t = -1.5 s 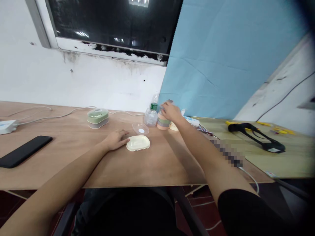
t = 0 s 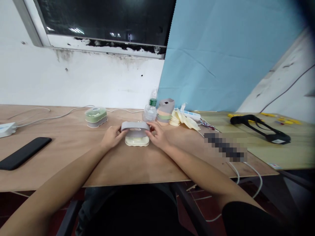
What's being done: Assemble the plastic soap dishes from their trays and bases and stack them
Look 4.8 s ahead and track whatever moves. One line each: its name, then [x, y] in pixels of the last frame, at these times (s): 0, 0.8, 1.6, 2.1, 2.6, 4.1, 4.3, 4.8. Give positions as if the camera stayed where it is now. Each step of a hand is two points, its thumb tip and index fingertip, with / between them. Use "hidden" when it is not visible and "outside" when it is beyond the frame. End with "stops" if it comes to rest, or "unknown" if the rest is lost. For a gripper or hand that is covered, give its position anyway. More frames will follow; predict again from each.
grey slotted soap dish base: [135, 127] [138, 137] [134, 139] [134, 139] [135, 138] [134, 136] [134, 136] [126, 127]
clear soap dish lid: [139, 126] [139, 126] [140, 124] [135, 132] [135, 134] [134, 133] [134, 132] [127, 124]
left hand: [126, 130]/[126, 127] [129, 134]/[132, 133] [127, 132]/[126, 121] [128, 133]/[124, 135] [127, 136]/[121, 140] [129, 145]/[129, 127] [130, 145]/[129, 127] [122, 134]/[124, 119]
right hand: [146, 132]/[147, 123] [144, 132]/[145, 134] [150, 125]/[151, 127] [145, 128]/[148, 138] [144, 132]/[149, 137] [144, 134]/[147, 137] [144, 133]/[148, 137] [143, 136]/[145, 138]

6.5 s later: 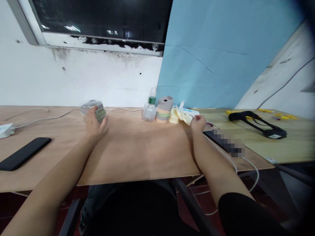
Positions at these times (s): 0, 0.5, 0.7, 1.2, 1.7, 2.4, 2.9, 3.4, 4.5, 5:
cream soap dish tray: [188, 119] [188, 117] [195, 111] [142, 120] [128, 127] [129, 130] [129, 130] [132, 136] [132, 143] [132, 143]
grey slotted soap dish base: [165, 103] [165, 103] [165, 103] [165, 103] [165, 103] [165, 103] [164, 95] [138, 119] [129, 130] [130, 135]
left hand: [107, 118]/[98, 107] [123, 131]/[123, 128] [122, 130]/[122, 126] [123, 132]/[119, 115] [123, 127]/[120, 133] [121, 127]/[118, 135] [122, 127]/[120, 135] [124, 132]/[121, 139] [120, 125]/[118, 137] [123, 129]/[118, 139]
right hand: [194, 119]/[194, 117] [191, 123]/[192, 120] [193, 117]/[196, 117] [150, 129]/[150, 127] [149, 125]/[148, 120] [171, 105]/[175, 99] [168, 100]/[170, 99] [150, 119]/[151, 121] [144, 130]/[145, 133] [143, 136]/[143, 131]

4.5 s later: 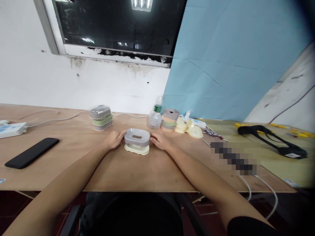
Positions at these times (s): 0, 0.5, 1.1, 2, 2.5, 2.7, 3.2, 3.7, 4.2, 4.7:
clear soap dish lid: hidden hidden [155, 118] [155, 118] [154, 117] [149, 121] [145, 127] [140, 124] [152, 124] [152, 113]
left hand: [126, 131]/[123, 143] [128, 135]/[122, 145] [130, 138]/[124, 144] [133, 151]/[131, 131] [132, 149]/[130, 131] [132, 149]/[130, 131] [133, 148]/[131, 131] [133, 150]/[132, 131] [146, 161]/[150, 140] [139, 147]/[141, 133]
right hand: [150, 138]/[150, 141] [148, 144]/[148, 138] [148, 142]/[149, 137] [155, 125]/[157, 121] [154, 127]/[154, 126] [151, 131]/[149, 132] [149, 142]/[149, 133] [147, 130]/[148, 124] [159, 121]/[144, 118] [154, 123]/[151, 125]

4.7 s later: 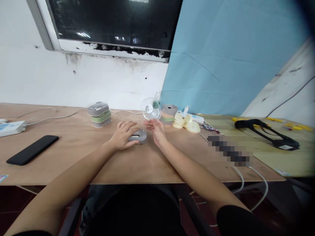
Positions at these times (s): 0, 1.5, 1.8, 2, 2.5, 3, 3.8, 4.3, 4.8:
grey slotted soap dish base: [138, 136] [136, 137] [137, 135] [137, 135] [138, 135] [137, 136] [136, 136] [136, 137] [130, 130]
clear soap dish lid: [150, 109] [137, 129] [137, 130] [137, 131] [138, 132] [137, 133] [136, 133] [136, 133] [130, 127]
left hand: [138, 142]/[140, 129] [133, 143]/[132, 125] [136, 140]/[130, 123] [136, 141]/[129, 123] [135, 141]/[131, 125] [133, 143]/[131, 127] [131, 144]/[130, 127] [131, 146]/[130, 126] [129, 137]/[124, 124]
right hand: [152, 119]/[149, 121] [146, 125]/[144, 127] [146, 125]/[144, 128] [145, 125]/[145, 129] [144, 127]/[144, 130] [143, 129]/[144, 130] [142, 131]/[143, 129] [141, 130]/[143, 134] [143, 129]/[145, 127]

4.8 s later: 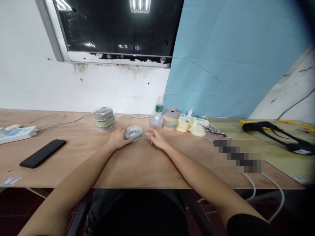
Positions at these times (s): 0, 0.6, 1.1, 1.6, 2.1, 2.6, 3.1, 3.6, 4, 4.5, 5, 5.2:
grey slotted soap dish base: [133, 134] [124, 129] [119, 128] [118, 128] [119, 128] [115, 129] stops
clear soap dish lid: [133, 131] [124, 126] [119, 125] [118, 125] [119, 125] [115, 126] stops
cream soap dish tray: [192, 123] [192, 123] [193, 126] [192, 127] [152, 118] [140, 139] [138, 139] [135, 137] [135, 142] [137, 144] stops
left hand: [133, 141]/[127, 129] [126, 135]/[125, 127] [124, 133]/[118, 125] [124, 133]/[118, 125] [125, 134]/[119, 123] [135, 144]/[135, 138] [136, 146]/[136, 136] [129, 129]/[130, 132] [130, 130]/[128, 137] [131, 132]/[128, 137] [134, 137]/[134, 137] [134, 138]/[134, 138]
right hand: [147, 133]/[148, 131] [157, 128]/[158, 126] [199, 126]/[200, 126] [193, 125]/[193, 125] [157, 130]/[155, 130] [153, 137]/[150, 138] [162, 126]/[161, 124] [147, 138]/[148, 128] [146, 141]/[146, 129] [154, 132]/[148, 125] [172, 119]/[172, 114] [175, 117]/[175, 112]

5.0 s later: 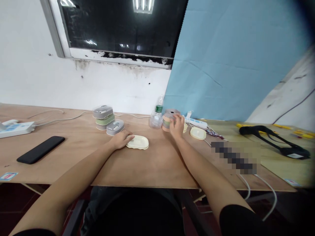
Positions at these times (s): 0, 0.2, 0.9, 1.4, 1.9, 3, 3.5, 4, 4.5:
grey slotted soap dish base: [171, 114] [171, 114] [180, 109] [138, 128] [139, 132] [138, 140] stops
clear soap dish lid: [156, 120] [156, 120] [156, 120] [156, 120] [156, 120] [156, 120] [155, 121] [156, 118] [148, 122]
left hand: [134, 136]/[134, 137] [133, 137]/[133, 137] [134, 141]/[134, 137] [133, 134]/[130, 123] [132, 134]/[130, 124] [130, 135]/[127, 140] [130, 133]/[127, 139] [131, 136]/[130, 138] [137, 142]/[135, 133]
right hand: [172, 120]/[172, 115] [175, 118]/[175, 113] [174, 120]/[177, 120] [151, 130]/[153, 128] [150, 128]/[148, 130] [156, 124]/[159, 120] [159, 124]/[157, 125] [160, 123]/[162, 122] [158, 124]/[155, 129]

